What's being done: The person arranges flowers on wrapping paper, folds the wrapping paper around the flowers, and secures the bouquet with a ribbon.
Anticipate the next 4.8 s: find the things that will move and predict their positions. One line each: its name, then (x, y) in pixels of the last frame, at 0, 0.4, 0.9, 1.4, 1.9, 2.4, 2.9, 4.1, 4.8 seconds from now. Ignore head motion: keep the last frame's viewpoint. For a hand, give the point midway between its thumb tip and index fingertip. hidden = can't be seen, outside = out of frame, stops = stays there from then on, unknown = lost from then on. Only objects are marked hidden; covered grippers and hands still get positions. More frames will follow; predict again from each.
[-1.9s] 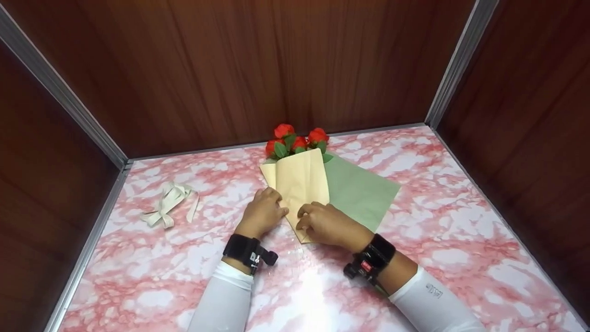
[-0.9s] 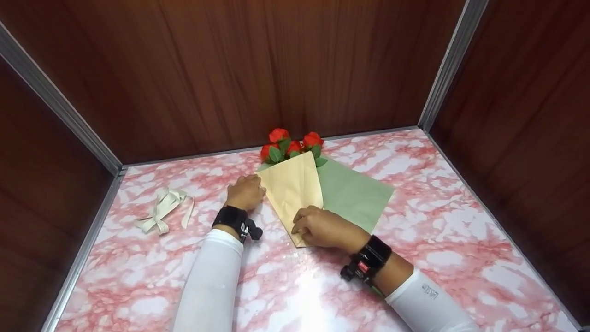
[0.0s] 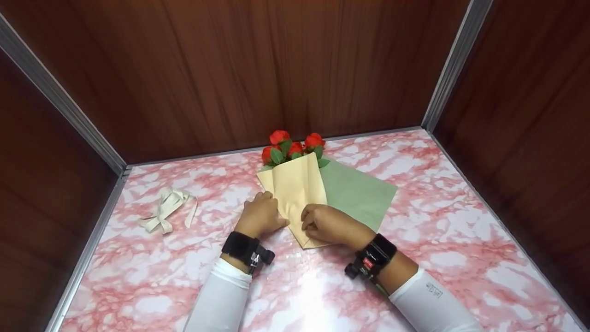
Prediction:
left hand: (287, 216) (293, 215) (298, 217) (295, 217) (290, 224) (292, 220) (282, 198) (270, 180) (287, 197)

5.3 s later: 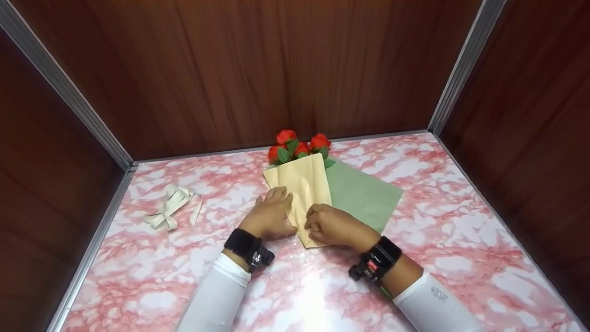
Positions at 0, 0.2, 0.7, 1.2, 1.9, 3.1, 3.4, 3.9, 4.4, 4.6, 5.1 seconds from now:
tan and green wrapping paper: (325, 198) (325, 198) (325, 199) (326, 200) (325, 203) (326, 200) (326, 198) (321, 197) (317, 199) stops
left hand: (298, 208) (302, 212) (317, 212) (321, 216) (321, 221) (324, 219) (327, 219) (330, 222) (320, 219) (316, 200) (312, 202)
right hand: (314, 229) (314, 229) (329, 205) (389, 185) (391, 182) (378, 187) (373, 180) (350, 178) (330, 180) (324, 183) (314, 189)

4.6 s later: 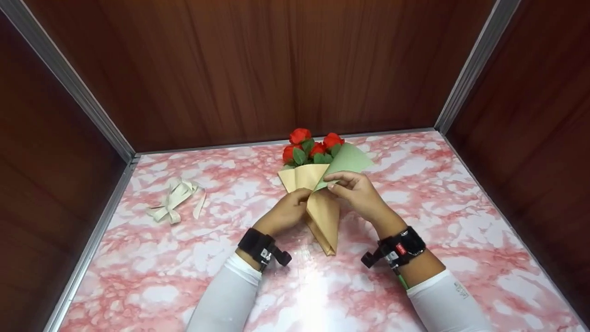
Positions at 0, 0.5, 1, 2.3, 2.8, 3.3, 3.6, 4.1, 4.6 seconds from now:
tan and green wrapping paper: (321, 196) (319, 196) (314, 190) (310, 195) stops
left hand: (322, 197) (318, 199) (310, 198) (309, 214) (313, 216) (318, 220) stops
right hand: (331, 180) (321, 186) (324, 207) (330, 205) (334, 204) (337, 201) (337, 192) (338, 188) (337, 181)

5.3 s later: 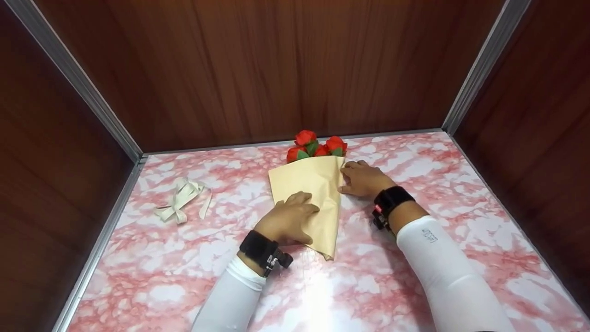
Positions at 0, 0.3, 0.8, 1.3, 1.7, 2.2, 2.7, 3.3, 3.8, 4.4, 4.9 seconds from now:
right hand: (344, 178) (345, 177) (346, 174) (345, 181) (343, 197) (344, 197) (341, 208) (342, 214) (337, 221) stops

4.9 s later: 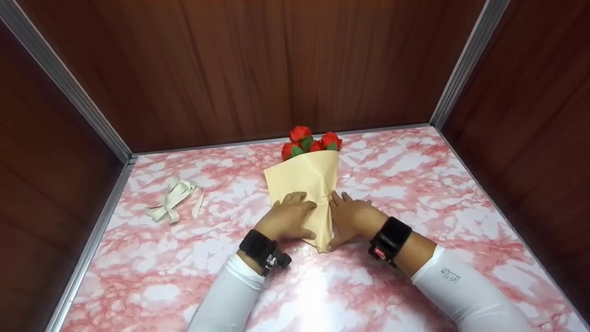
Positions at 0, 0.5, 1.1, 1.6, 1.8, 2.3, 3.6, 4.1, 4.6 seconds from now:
right hand: (333, 220) (333, 230) (333, 208) (339, 186) (339, 179) (339, 166) (340, 184) (341, 204) (340, 211)

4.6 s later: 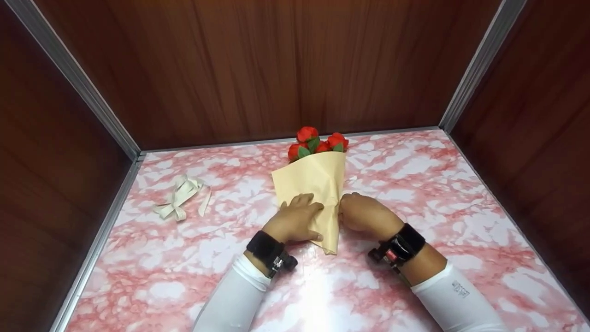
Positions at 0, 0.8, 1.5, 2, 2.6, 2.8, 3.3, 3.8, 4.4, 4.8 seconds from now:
tan and green wrapping paper: (314, 191) (315, 192) (316, 192) (324, 189) (365, 179) (369, 178) (382, 175) stops
bunch of red roses: (318, 144) (318, 144) (318, 144) (326, 142) (361, 136) (364, 135) (382, 132) stops
right hand: (346, 213) (322, 206) (321, 208) (327, 208) (372, 197) (378, 196) (386, 191) (382, 182) (373, 181) (364, 173)

